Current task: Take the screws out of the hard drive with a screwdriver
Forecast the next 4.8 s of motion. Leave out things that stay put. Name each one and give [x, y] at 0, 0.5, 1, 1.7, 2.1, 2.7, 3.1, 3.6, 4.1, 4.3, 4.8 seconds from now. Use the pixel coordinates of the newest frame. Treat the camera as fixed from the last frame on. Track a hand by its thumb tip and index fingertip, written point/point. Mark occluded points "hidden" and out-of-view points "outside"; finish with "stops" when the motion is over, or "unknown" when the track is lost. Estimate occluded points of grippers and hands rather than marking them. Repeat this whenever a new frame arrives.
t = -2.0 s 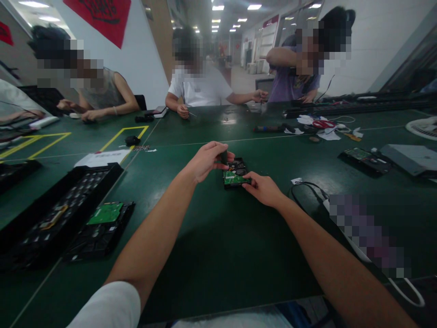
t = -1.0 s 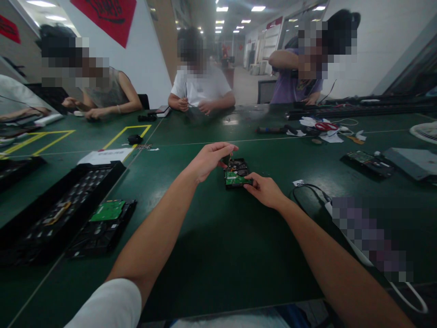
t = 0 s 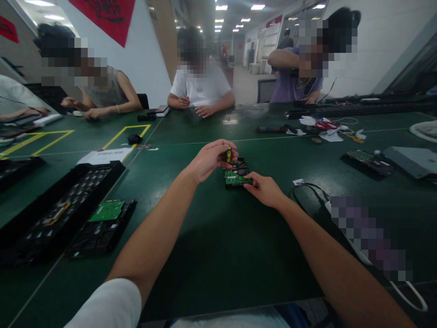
left hand: [232, 145]/[235, 149] [236, 148]/[238, 148] [233, 145]/[234, 149] [231, 147]/[232, 147] [229, 146]/[233, 146] [235, 146]/[236, 148] [233, 146]/[234, 150] [231, 147]/[235, 148] [239, 151]/[237, 153] stops

